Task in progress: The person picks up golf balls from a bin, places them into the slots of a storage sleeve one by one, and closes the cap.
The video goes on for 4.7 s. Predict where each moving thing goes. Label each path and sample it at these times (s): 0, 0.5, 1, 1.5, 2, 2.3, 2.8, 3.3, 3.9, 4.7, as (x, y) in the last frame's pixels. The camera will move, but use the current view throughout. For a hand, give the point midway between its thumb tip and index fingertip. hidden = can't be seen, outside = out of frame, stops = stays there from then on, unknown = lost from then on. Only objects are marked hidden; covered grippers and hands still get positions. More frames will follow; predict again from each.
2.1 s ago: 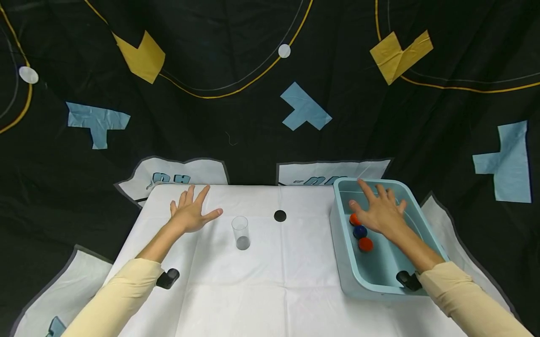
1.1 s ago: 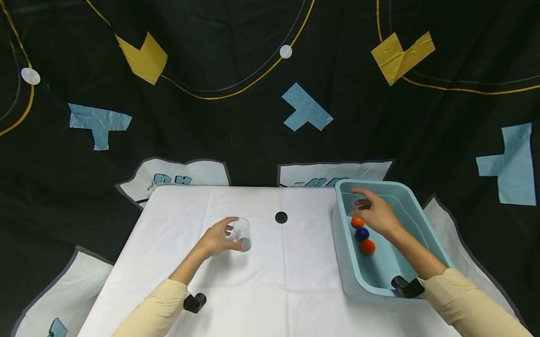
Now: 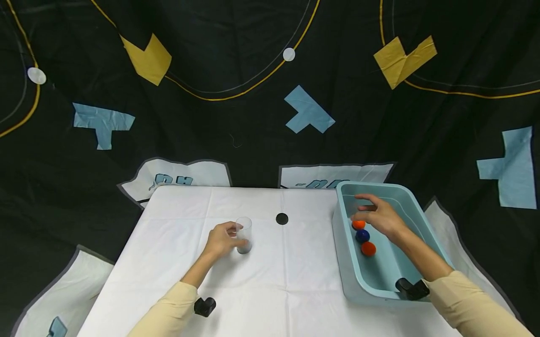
clear plastic storage sleeve: (244, 235) (245, 228) (250, 226) (249, 225) (251, 226) (251, 227) stops
left hand: (245, 235) (248, 227) (254, 223) (253, 223) (255, 225) stops
right hand: (354, 207) (359, 203) (368, 208) (372, 215) (374, 224) (375, 227) (373, 232) (372, 240) (370, 243) (368, 244)

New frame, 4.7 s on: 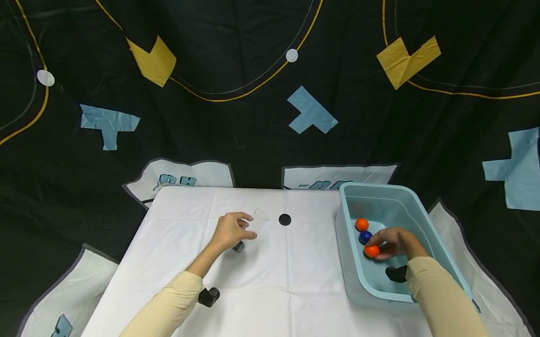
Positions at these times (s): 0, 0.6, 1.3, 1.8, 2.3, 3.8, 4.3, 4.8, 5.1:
clear plastic storage sleeve: (251, 229) (254, 231) (257, 228) (259, 227) (267, 228) (275, 228) (274, 229) (272, 228) (267, 229)
orange golf ball: (372, 251) (370, 233) (361, 209) (335, 202) (315, 204) (292, 216) (291, 217) (261, 241) (258, 241)
left hand: (256, 228) (259, 228) (262, 227) (266, 225) (273, 226) (282, 226) (281, 227) (277, 228) (273, 227)
right hand: (371, 246) (370, 227) (357, 205) (333, 198) (313, 201) (290, 212) (289, 213) (296, 208) (318, 198)

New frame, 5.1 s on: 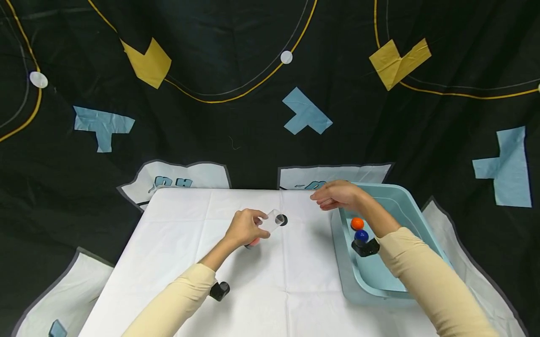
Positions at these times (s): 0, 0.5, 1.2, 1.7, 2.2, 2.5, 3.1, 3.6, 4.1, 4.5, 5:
blue golf ball: (361, 237) (361, 237) (361, 237) (361, 237) (361, 237) (361, 237) (360, 237) (360, 237) (363, 227) (360, 215) (349, 202)
right hand: (313, 198) (344, 195) (360, 211) (367, 223) (366, 231) (366, 232) (364, 235) (364, 232) (366, 225) (361, 211) (349, 199)

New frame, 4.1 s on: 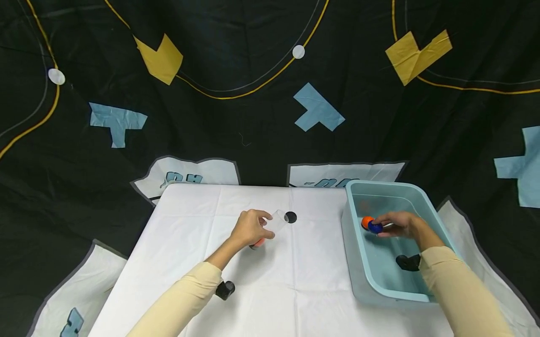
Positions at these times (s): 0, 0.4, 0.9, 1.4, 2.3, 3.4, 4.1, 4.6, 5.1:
blue golf ball: (375, 227) (372, 214) (362, 201) (344, 197) (308, 209) (297, 215) (292, 217) (291, 218) (276, 228)
right hand: (378, 224) (373, 211) (361, 197) (344, 193) (308, 206) (297, 212) (292, 216) stops

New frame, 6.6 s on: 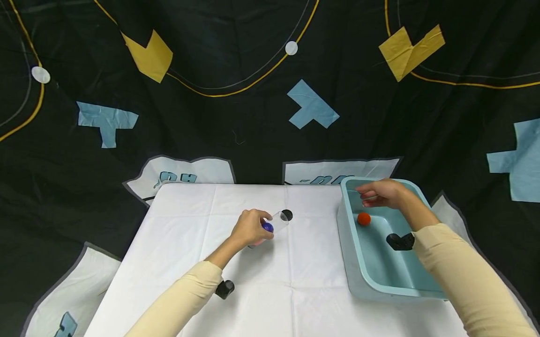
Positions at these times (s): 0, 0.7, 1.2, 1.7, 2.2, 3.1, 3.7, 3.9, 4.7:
orange golf ball: (364, 219) (364, 219) (364, 219) (364, 219) (363, 219) (365, 206) (367, 197) (367, 190) (326, 190)
right hand: (358, 190) (370, 207) (374, 215) (372, 216) (368, 216) unknown

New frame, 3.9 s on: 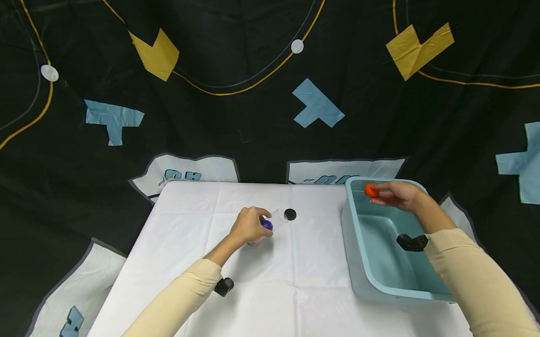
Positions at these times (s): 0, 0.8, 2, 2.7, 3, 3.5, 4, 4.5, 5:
clear plastic storage sleeve: (266, 227) (275, 224) (277, 224) (265, 228) (260, 230) (252, 230) stops
orange golf ball: (256, 240) (264, 237) (267, 237) (258, 241) (253, 243) (246, 243) stops
blue golf ball: (267, 226) (275, 223) (278, 223) (265, 227) (260, 229) (253, 229) stops
orange golf ball: (372, 190) (330, 189) (291, 214) (275, 222) (269, 223) (262, 222) stops
left hand: (273, 225) (281, 223) (284, 223) (271, 229) (265, 230) (258, 229) stops
right hand: (373, 187) (332, 187) (294, 211) (300, 205) (297, 203) (296, 209) (293, 213) stops

